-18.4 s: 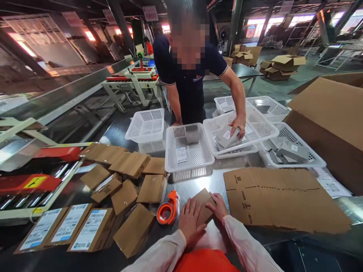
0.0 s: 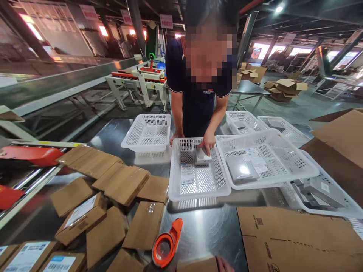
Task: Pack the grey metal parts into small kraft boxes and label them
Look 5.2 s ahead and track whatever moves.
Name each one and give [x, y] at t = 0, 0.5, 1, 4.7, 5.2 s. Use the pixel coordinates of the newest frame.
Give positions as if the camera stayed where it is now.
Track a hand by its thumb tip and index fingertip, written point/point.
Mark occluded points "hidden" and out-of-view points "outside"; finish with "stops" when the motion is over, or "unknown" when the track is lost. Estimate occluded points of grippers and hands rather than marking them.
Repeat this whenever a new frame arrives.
grey metal part: [202, 154] [202, 154] [202, 154] [206, 152] [238, 263]

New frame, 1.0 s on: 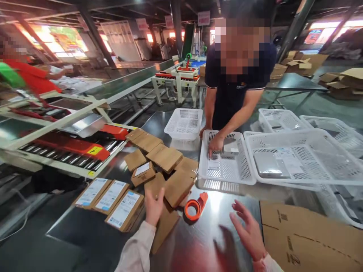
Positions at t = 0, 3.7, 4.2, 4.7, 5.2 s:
small kraft box: hidden hidden [248, 256] [236, 241] [231, 234]
grey metal part: [230, 147] [233, 145] [257, 234] [241, 243] hidden
left hand: [158, 187]/[148, 187] [241, 155]/[231, 144] [235, 240]/[241, 220] [234, 269]/[222, 260] [231, 238]/[224, 219]

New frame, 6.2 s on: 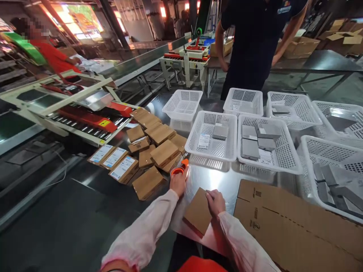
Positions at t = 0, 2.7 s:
orange tape dispenser: [179, 170] [179, 247]
left hand: [183, 177]/[187, 168] outside/[176, 255]

